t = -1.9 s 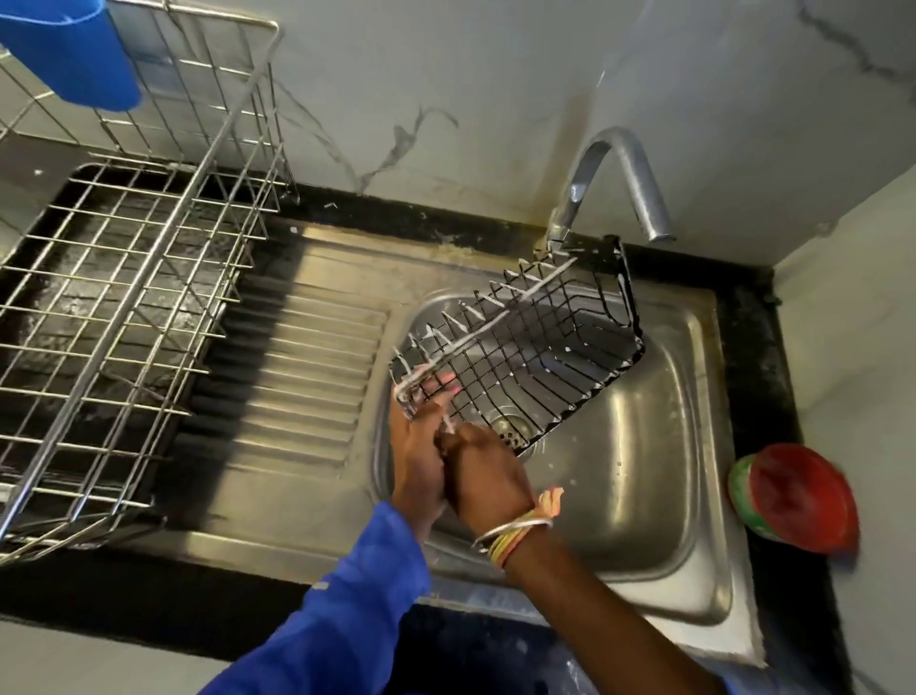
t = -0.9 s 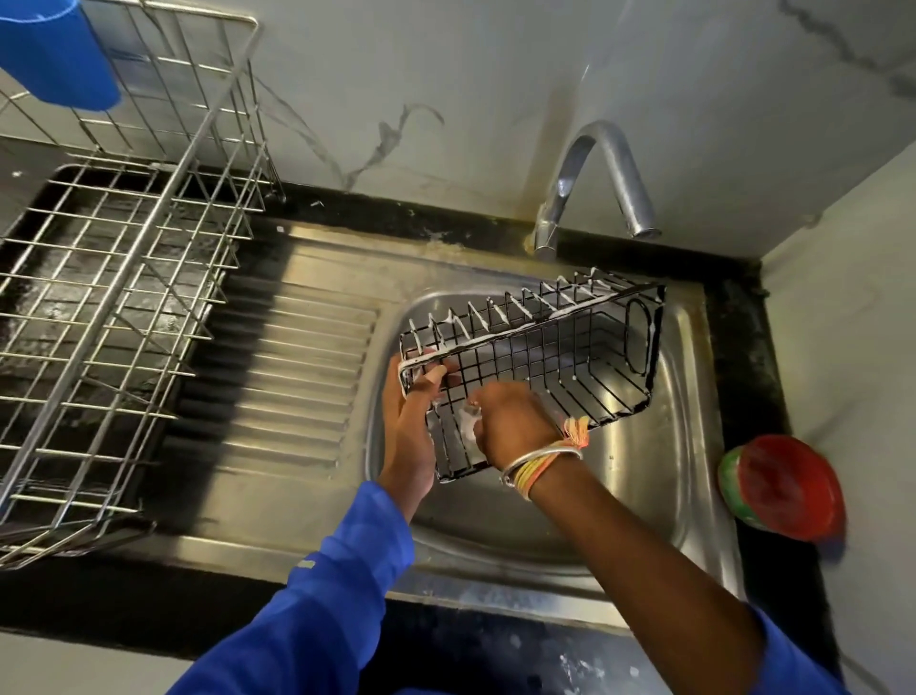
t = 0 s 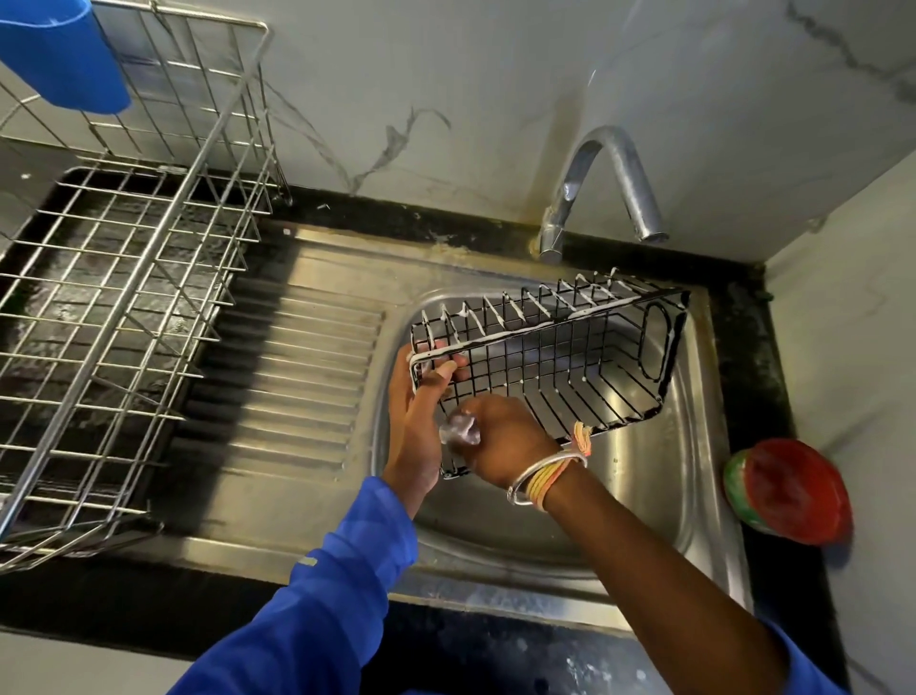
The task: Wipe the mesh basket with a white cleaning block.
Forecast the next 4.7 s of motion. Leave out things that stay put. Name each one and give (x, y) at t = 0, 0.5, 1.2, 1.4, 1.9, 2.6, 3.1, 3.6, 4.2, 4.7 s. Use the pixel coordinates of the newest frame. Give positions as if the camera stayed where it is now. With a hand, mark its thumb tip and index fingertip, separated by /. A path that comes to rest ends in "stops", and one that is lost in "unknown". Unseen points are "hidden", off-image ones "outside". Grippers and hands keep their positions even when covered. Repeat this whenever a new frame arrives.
black wire mesh basket: (548, 368) (537, 361) (542, 369) (543, 370) (552, 373) (545, 365) (541, 356) (542, 354) (537, 343) (533, 349)
white cleaning block: (458, 428) (446, 454) (460, 428) (485, 407) (460, 413) (499, 400) (474, 426) (475, 417) (469, 441) (493, 410)
left hand: (450, 365)/(449, 359) (441, 360)/(426, 341) (451, 359)/(437, 341) (454, 363)/(438, 339) (462, 360)/(443, 327) (460, 350)/(436, 322) (459, 345)/(436, 321) (456, 341)/(443, 324) (446, 338)/(431, 330) (454, 336)/(436, 327)
right hand: (452, 442)/(445, 434) (471, 459)/(437, 438) (480, 434)/(453, 414) (505, 399)/(488, 386) (472, 423)/(459, 409) (539, 382)/(512, 370) (479, 432)/(479, 422) (495, 421)/(469, 395) (483, 441)/(455, 421) (498, 430)/(476, 403)

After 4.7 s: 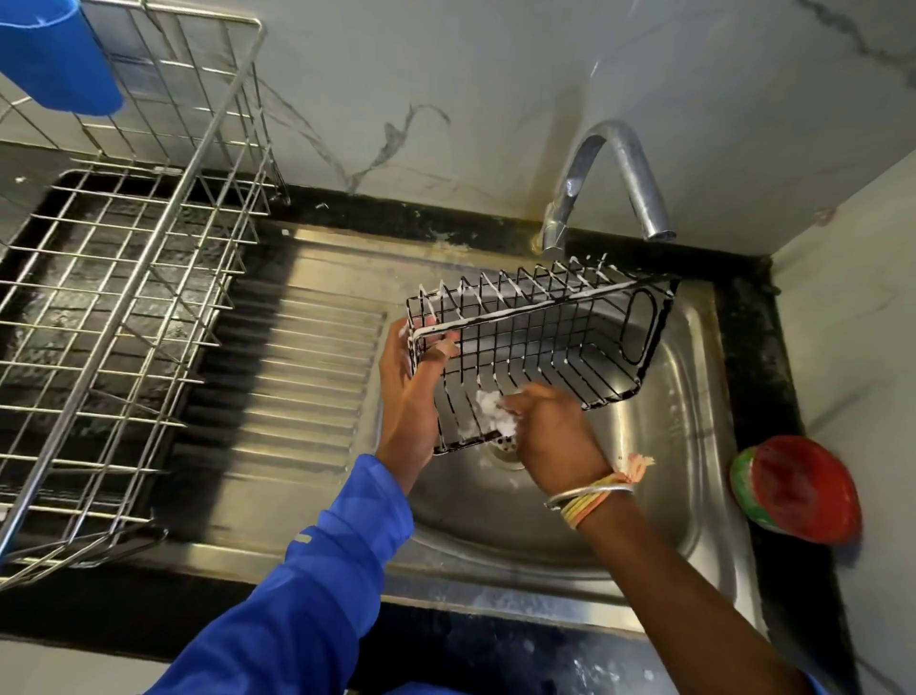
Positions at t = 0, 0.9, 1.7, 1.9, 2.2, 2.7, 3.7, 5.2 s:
black wire mesh basket: (537, 351) (548, 348) (558, 360) (554, 364) (561, 362) (557, 361) stops
white cleaning block: (497, 413) (481, 415) (542, 382) (552, 388) (504, 402) (535, 385) (489, 400) (558, 373)
left hand: (456, 340)/(438, 330) (465, 339)/(450, 316) (467, 349)/(450, 322) (469, 356)/(452, 319) (477, 350)/(456, 315) (468, 352)/(453, 314) (469, 351)/(457, 311) (471, 354)/(464, 308)
right hand: (502, 433)/(480, 406) (494, 440)/(480, 410) (543, 384)/(532, 379) (559, 392)/(552, 395) (516, 399)/(505, 396) (560, 388)/(540, 372) (504, 405)/(486, 400) (583, 391)/(574, 386)

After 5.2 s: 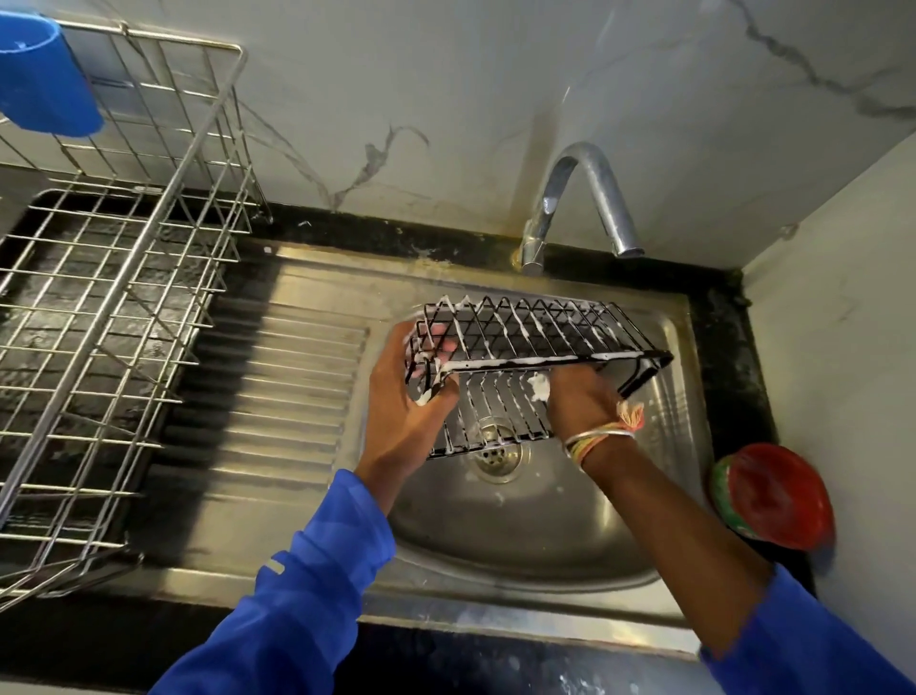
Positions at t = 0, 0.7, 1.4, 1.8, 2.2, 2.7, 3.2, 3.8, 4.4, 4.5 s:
white cleaning block: (540, 385) (528, 394) (525, 402) (529, 421) (530, 388) (530, 423) (531, 427) (558, 377) (546, 388) (550, 387)
left hand: (450, 370)/(443, 323) (445, 357)/(433, 325) (489, 340)/(470, 296) (488, 347)/(464, 307) (513, 341)/(487, 302) (513, 337)/(489, 296) (501, 337)/(481, 301) (513, 332)/(486, 306) (497, 336)/(468, 328) (499, 338)/(463, 327)
right hand: (564, 403)/(555, 398) (530, 408)/(518, 395) (546, 405)/(539, 401) (532, 419)/(532, 412) (550, 424)/(540, 420) (548, 420)/(545, 426) (554, 424)/(543, 425) (568, 388)/(564, 380) (546, 397)/(546, 382) (567, 391)/(563, 382)

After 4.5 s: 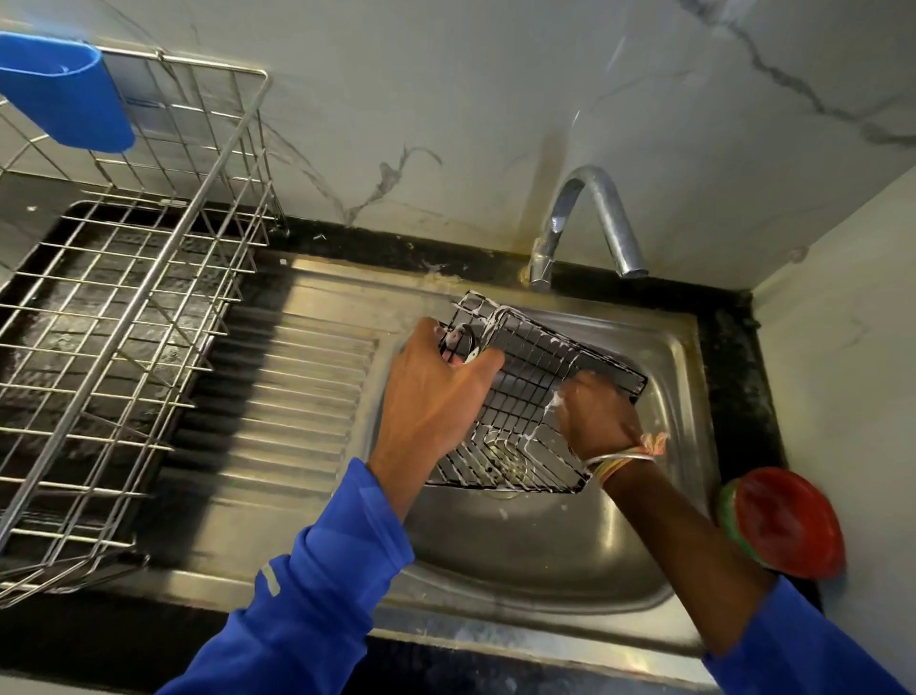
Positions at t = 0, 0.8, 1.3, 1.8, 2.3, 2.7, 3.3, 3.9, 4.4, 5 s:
black wire mesh basket: (530, 397) (518, 377) (536, 382) (554, 365) (554, 362) (558, 364) (569, 377) (567, 383) (565, 380) (560, 374)
white cleaning block: (555, 403) (532, 430) (526, 423) (549, 381) (516, 421) (573, 401) (552, 430) (532, 429) (534, 431) (534, 459)
left hand: (503, 353)/(468, 341) (515, 325)/(454, 294) (561, 334)/(505, 284) (590, 318)/(552, 246) (587, 322)/(562, 238) (580, 340)/(560, 269) (597, 347)/(568, 280) (589, 359)/(565, 280) (587, 353)/(560, 275) (577, 347)/(551, 267)
right hand: (572, 407)/(568, 398) (527, 449)/(527, 445) (546, 466)/(536, 453) (551, 391)/(547, 383) (543, 427)/(527, 415) (586, 421)/(577, 407) (551, 452)/(542, 437) (553, 436)/(541, 426) (538, 428)/(536, 421) (550, 459)/(532, 445)

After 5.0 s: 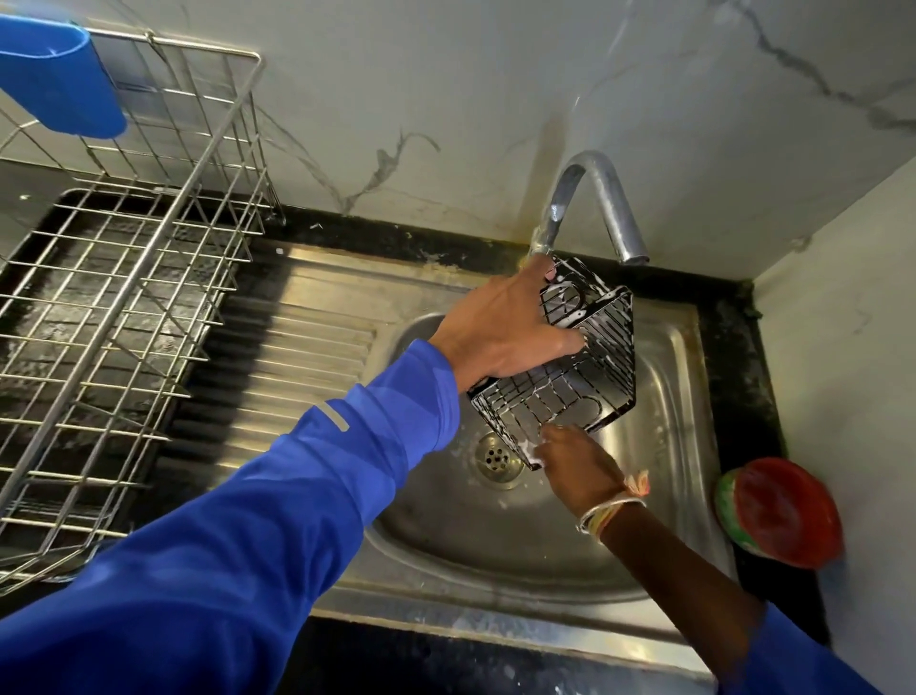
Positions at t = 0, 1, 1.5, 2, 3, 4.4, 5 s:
black wire mesh basket: (558, 363) (543, 408) (550, 407) (561, 410) (572, 414) (591, 425) (612, 432)
white cleaning block: (532, 450) (555, 414) (552, 451) (577, 415) (586, 423) (597, 382) (513, 368)
left hand: (576, 336)/(550, 254) (495, 382)/(496, 340) (489, 391)/(488, 348) (507, 392)/(490, 341) (513, 404)/(505, 354) (519, 384)/(507, 368) (543, 385)/(534, 374)
right hand: (548, 450)/(530, 436) (559, 399)/(559, 409) (556, 433)/(561, 433) (571, 418)/(576, 423) (593, 413)/(590, 419) (607, 394)/(612, 385) (523, 379)/(517, 392)

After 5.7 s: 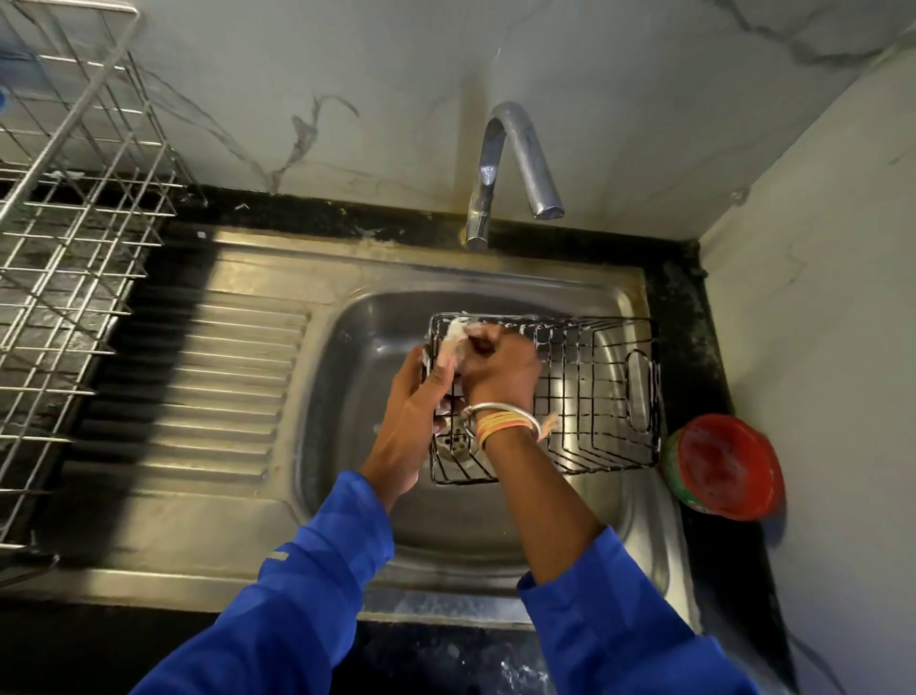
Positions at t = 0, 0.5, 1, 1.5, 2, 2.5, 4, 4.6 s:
black wire mesh basket: (545, 397) (537, 401) (535, 405) (537, 395) (526, 386) (502, 373) (499, 366) (521, 361)
white cleaning block: (457, 338) (436, 355) (432, 339) (445, 343) (430, 355) (532, 355) (514, 350) (444, 371)
left hand: (456, 346)/(464, 347) (441, 358)/(454, 359) (443, 356)/(447, 351) (432, 349)/(450, 366) (420, 347)/(446, 365) (395, 332)/(417, 342) (410, 325)/(417, 335) (436, 327)/(435, 336)
right hand: (454, 347)/(455, 337) (435, 374)/(429, 375) (444, 351)/(439, 345) (452, 351)/(448, 344) (429, 370)/(422, 368) (542, 343)/(544, 349) (516, 362)/(504, 369) (447, 393)/(444, 395)

